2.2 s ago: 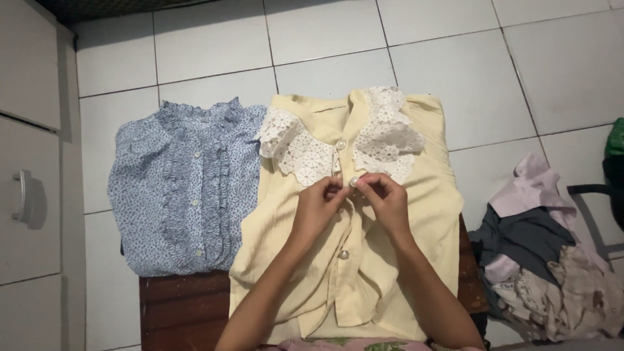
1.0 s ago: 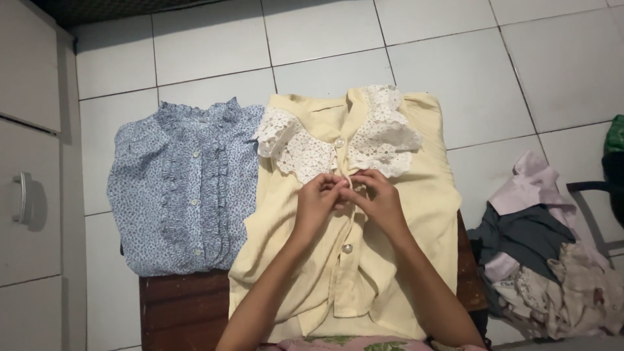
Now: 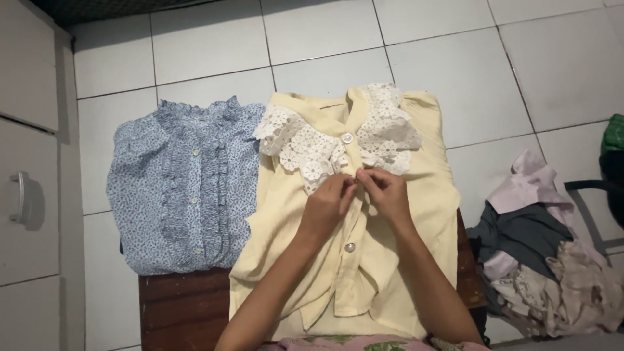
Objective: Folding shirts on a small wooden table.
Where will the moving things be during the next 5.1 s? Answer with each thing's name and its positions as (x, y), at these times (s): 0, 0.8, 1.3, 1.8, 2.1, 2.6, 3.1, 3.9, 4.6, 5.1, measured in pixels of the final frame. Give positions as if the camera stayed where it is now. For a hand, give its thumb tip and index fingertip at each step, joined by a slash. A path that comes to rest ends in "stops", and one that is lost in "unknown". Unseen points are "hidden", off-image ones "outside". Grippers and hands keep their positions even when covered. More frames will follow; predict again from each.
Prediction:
left hand: (354, 186)/(348, 180) (350, 180)/(348, 173) (342, 173)/(346, 172) (357, 219)/(347, 203) (343, 216)/(339, 209) (347, 223)/(345, 213) (347, 214)/(348, 206) (345, 213)/(332, 205) (331, 241)/(317, 230) (319, 240)/(319, 227)
right hand: (360, 174)/(357, 176) (358, 174)/(357, 172) (360, 177)/(357, 175) (357, 207)/(356, 196) (358, 224)/(360, 215) (359, 222)/(357, 214) (353, 225)/(354, 204) (366, 208)/(360, 210) (352, 231)/(351, 219) (342, 245)/(346, 235)

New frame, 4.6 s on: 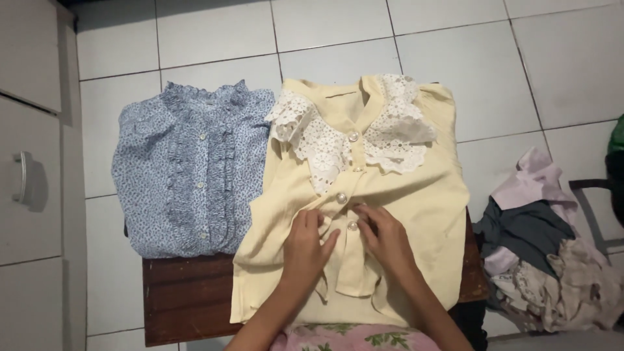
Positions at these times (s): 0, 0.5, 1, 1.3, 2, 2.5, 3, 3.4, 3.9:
left hand: (336, 232)/(322, 221) (324, 231)/(324, 218) (336, 232)/(333, 221) (338, 234)/(334, 223) (343, 232)/(333, 222) (345, 238)/(335, 229) (346, 244)/(340, 234) (353, 244)/(349, 234) (350, 243)/(351, 233)
right hand: (358, 222)/(356, 211) (347, 236)/(351, 227) (350, 240)/(352, 234) (350, 233)/(353, 228) (352, 239)/(353, 223) (357, 241)/(355, 232) (353, 234)/(354, 229) (363, 233)/(360, 231) (362, 225)/(356, 230)

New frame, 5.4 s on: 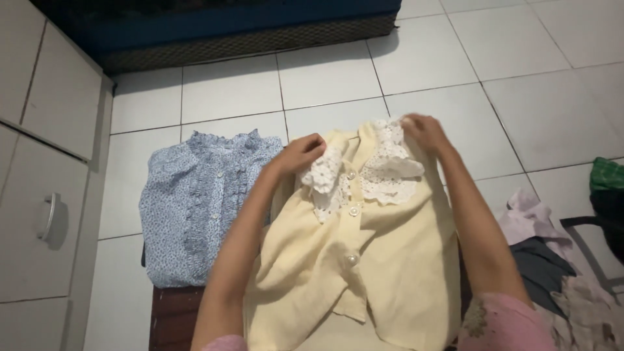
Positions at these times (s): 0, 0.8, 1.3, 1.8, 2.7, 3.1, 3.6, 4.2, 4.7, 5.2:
pale yellow blouse with white lace collar: (357, 239) (379, 168) (374, 160) (328, 237) (329, 239) (318, 243) (321, 252) (321, 246) (314, 244) (310, 238)
left hand: (326, 152)/(324, 152) (317, 9)/outside (107, 44)/(126, 23) (170, 258)/(160, 263) (205, 334)/(202, 317) (184, 341)/(159, 321) unknown
right hand: (400, 130)/(400, 123) (550, 115)/(544, 109) (461, 343)/(433, 327) (410, 226)/(414, 211) (517, 229)/(520, 230) (487, 272)/(495, 257) (487, 287)/(496, 265) (368, 140)/(371, 128) (345, 180)/(348, 152) (435, 299)/(435, 274)

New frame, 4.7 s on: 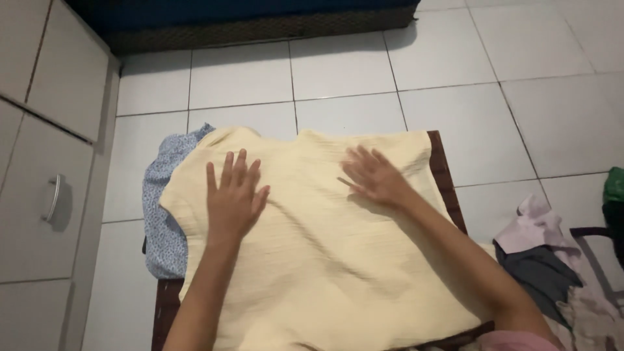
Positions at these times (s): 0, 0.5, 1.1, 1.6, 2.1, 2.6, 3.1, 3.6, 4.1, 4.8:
pale yellow blouse with white lace collar: (320, 242) (316, 235) (319, 227) (325, 220) (330, 210) (317, 208) (319, 211) (338, 177) (327, 207) (317, 211)
left hand: (250, 177)/(232, 156) (199, 304)/(212, 290) (185, 278)/(190, 267) (230, 288)/(213, 247) (215, 239)/(218, 239) (218, 244)/(218, 237) (221, 244)/(223, 244) (170, 148)/(166, 151) (189, 273)/(187, 254) (149, 262)/(162, 251)
right hand: (355, 176)/(359, 148) (437, 302)/(439, 277) (481, 244)/(474, 245) (426, 324)/(423, 293) (428, 168)/(424, 169) (438, 232)/(453, 232) (446, 226)/(445, 222) outside/(609, 109) (500, 255)/(490, 253) (492, 227)/(471, 220)

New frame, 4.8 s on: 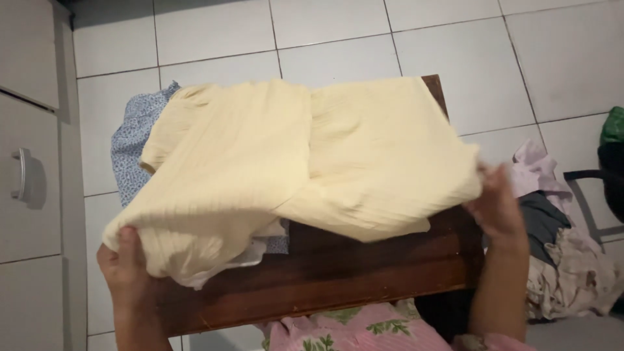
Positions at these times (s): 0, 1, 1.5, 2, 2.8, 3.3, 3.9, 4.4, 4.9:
pale yellow blouse with white lace collar: (302, 166) (312, 173) (316, 176) (306, 187) (308, 182) (298, 171) (305, 177) (306, 177) (318, 183)

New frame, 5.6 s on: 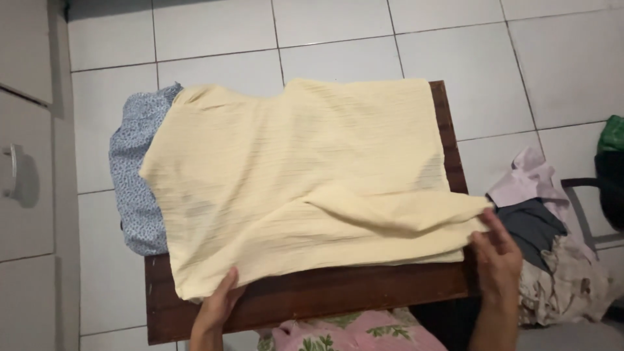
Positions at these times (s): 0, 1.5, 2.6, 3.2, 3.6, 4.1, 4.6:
pale yellow blouse with white lace collar: (307, 185) (321, 188) (328, 206) (318, 205) (309, 201) (314, 216) (315, 227)
left hand: (233, 276)/(236, 261) (218, 263)/(202, 250) (209, 120)/(188, 122) (196, 100)/(202, 100) (200, 136)/(198, 112) (196, 146)/(192, 133) (175, 214)/(184, 199)
right hand: (485, 237)/(491, 217) (459, 231)/(466, 212) (416, 110)/(418, 97) (286, 74)/(315, 91) (264, 87)/(263, 87) (381, 146)/(369, 120) (436, 169)/(438, 163)

